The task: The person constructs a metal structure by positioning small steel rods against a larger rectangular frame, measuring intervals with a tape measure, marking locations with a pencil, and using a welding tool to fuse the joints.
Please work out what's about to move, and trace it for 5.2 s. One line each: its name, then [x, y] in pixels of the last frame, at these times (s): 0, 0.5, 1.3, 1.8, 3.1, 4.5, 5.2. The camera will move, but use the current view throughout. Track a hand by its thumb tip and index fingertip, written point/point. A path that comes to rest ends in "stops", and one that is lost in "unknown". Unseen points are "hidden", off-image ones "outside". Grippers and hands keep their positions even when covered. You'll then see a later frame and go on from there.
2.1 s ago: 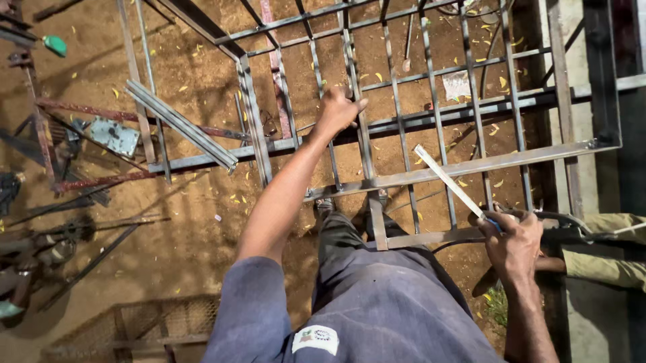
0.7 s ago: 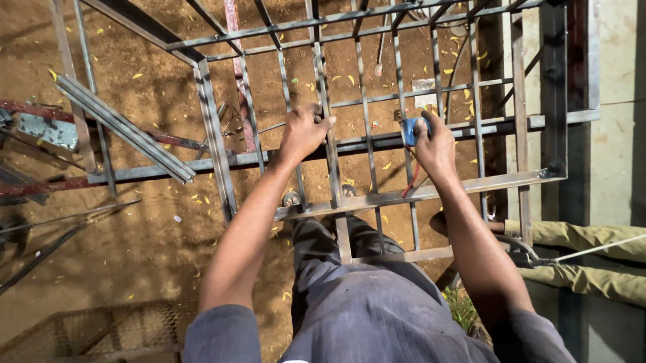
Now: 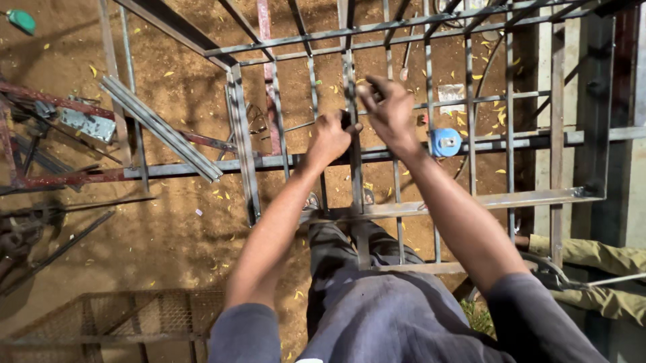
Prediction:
left hand: [359, 129]/[337, 129] [346, 127]/[344, 129] [344, 120]/[345, 124] [353, 123]/[347, 127] [343, 121]/[342, 122] [344, 121]/[344, 129] [355, 119]/[346, 128]
right hand: [363, 88]/[364, 81] [349, 92]/[354, 84] [367, 67]/[356, 59] [362, 66]/[354, 62] [352, 64]/[350, 61] stops

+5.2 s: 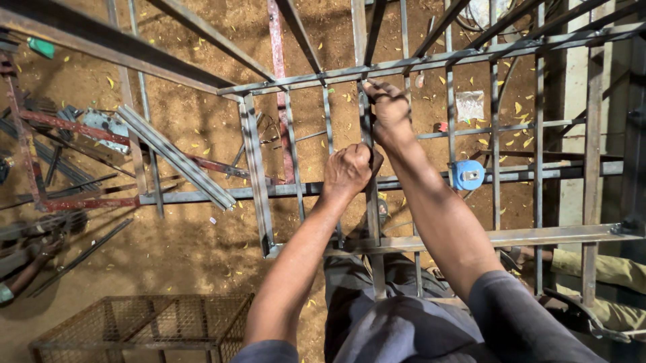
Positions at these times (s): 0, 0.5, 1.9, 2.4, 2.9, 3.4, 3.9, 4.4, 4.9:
welding electrode holder: [575, 318] [575, 318] [575, 318] [575, 318] [575, 318] [575, 318] [575, 318] [575, 318] [562, 327]
right hand: [369, 88]/[369, 80] [370, 87]/[369, 79] [375, 72]/[385, 73] [367, 70]/[374, 74] [380, 76]/[374, 76] [383, 93]/[375, 79] [383, 82]/[376, 79] [434, 189]/[435, 177] [548, 316]/[561, 338]

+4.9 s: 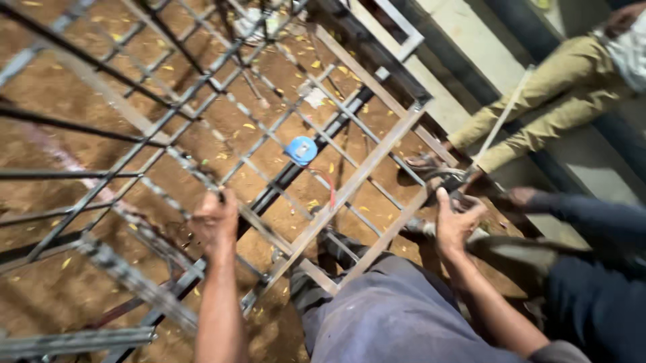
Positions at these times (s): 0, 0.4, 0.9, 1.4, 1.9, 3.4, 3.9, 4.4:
welding electrode holder: [450, 190] [439, 174] [489, 164] [349, 188] [297, 194] [302, 177] [302, 177] [303, 171]
left hand: [224, 189]/[218, 204] [229, 189]/[225, 198] [224, 182]/[220, 190] [222, 184]/[220, 193] stops
right hand: [439, 190]/[462, 195] [417, 167]/[433, 180] [465, 157]/[466, 162] [338, 213]/[337, 169] [278, 204]/[276, 165] [289, 172]/[287, 161] [288, 170]/[286, 160] [287, 179]/[284, 154]

